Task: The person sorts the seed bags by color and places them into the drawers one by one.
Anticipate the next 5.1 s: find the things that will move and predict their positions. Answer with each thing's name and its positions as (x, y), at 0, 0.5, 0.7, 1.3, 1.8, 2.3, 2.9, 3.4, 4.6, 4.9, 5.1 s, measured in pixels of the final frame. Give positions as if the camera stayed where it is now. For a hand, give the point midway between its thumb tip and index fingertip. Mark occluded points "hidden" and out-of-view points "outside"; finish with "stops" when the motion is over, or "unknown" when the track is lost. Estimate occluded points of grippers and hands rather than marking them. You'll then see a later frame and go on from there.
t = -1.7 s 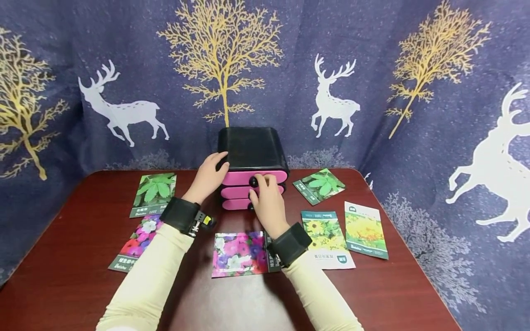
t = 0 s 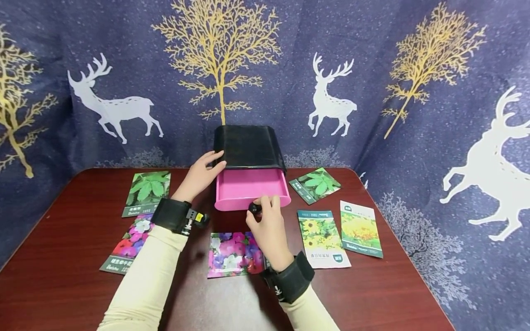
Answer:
pink top drawer with black knob: (252, 189) (253, 195) (253, 196) (254, 197) (253, 197) (254, 197) (255, 197) (254, 197) (255, 197) (258, 197) (244, 221)
pink and purple petunia seed bag: (132, 241) (132, 241) (132, 241) (132, 241) (132, 241) (143, 243) (154, 245) (161, 251) (193, 222) (207, 217) (216, 219)
right hand: (249, 209) (251, 221) (251, 225) stops

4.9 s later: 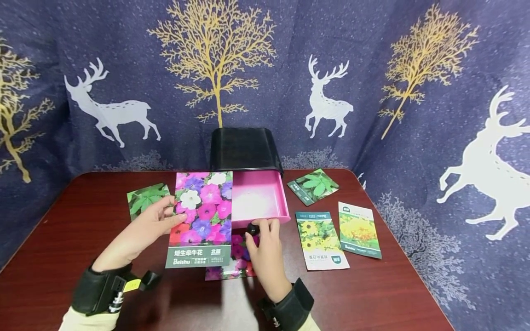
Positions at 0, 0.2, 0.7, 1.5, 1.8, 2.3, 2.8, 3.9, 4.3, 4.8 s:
pink top drawer with black knob: (254, 199) (241, 222) stops
pink and purple petunia seed bag: (201, 219) (209, 221) (223, 222) (244, 208) (244, 203) (240, 194) (242, 193) (243, 195) stops
left hand: (184, 213) (191, 216) (210, 214) (222, 210) (223, 206) (222, 195) (225, 198) (226, 193) (194, 200) (206, 223)
right hand: (248, 230) (250, 229) (256, 209) (264, 196) (262, 193) (257, 197) (252, 200) (252, 202) (252, 217) (246, 231)

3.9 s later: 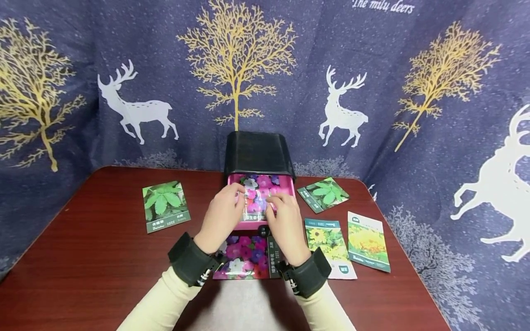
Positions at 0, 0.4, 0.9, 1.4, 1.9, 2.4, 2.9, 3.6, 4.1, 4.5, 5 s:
pink and purple petunia seed bag: (247, 257) (247, 257) (247, 257) (245, 255) (244, 255) (238, 261) (230, 266) (234, 262) (250, 211) (253, 209) (254, 206)
left hand: (242, 194) (211, 199) (219, 222) (235, 237) (235, 246) (225, 252) (213, 253) (211, 249) (221, 221) (224, 214) (228, 211)
right hand: (266, 204) (265, 219) (259, 232) (256, 233) (256, 232) (256, 232) (256, 232) (256, 231) (261, 231) (270, 223) (272, 213)

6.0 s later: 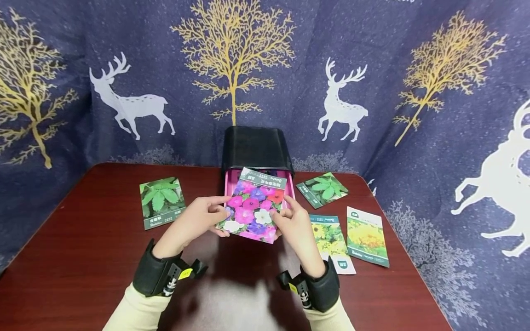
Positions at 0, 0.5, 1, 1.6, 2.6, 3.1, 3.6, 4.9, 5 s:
pink top drawer with black knob: (289, 188) (289, 188) (289, 188) (289, 188) (289, 188) (289, 188) (257, 222) (254, 215) (254, 211)
pink and purple petunia seed bag: (254, 205) (254, 202) (255, 194) (256, 193) (258, 193) (257, 196) (255, 189) stops
left hand: (229, 206) (229, 201) (234, 190) (241, 190) (246, 198) (228, 173) (229, 166) stops
right hand: (276, 202) (276, 196) (273, 190) (265, 197) (261, 204) (268, 201) (263, 226) (254, 224) (254, 220)

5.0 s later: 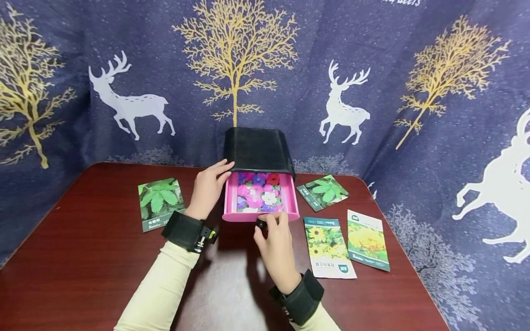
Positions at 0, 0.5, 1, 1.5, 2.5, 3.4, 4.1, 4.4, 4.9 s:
pink top drawer with black knob: (258, 215) (259, 199) (259, 188) (259, 182) stops
pink middle drawer with black knob: hidden hidden (244, 195) (244, 195) (256, 195) (257, 199) (259, 206) (258, 210) (259, 214)
right hand: (257, 224) (256, 207) (255, 193) (255, 186) (262, 191) (254, 210) (254, 227) (255, 235) (256, 245)

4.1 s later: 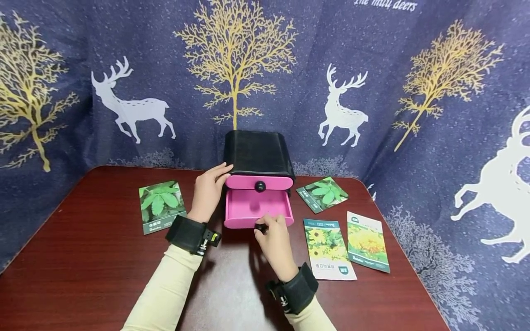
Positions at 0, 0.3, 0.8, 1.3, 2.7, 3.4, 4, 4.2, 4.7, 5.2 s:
green leaf seed bag: (161, 205) (161, 205) (161, 205) (161, 205) (167, 204) (176, 210) (183, 226) (191, 234) (221, 247) (241, 246)
left hand: (229, 168) (229, 169) (229, 169) (228, 170) (153, 216) (161, 217) (167, 231) (172, 236) (200, 246) (210, 236)
right hand: (254, 229) (255, 237) (256, 246) (256, 247) (256, 247) (256, 247) (258, 246) (261, 245) (261, 237) (262, 237)

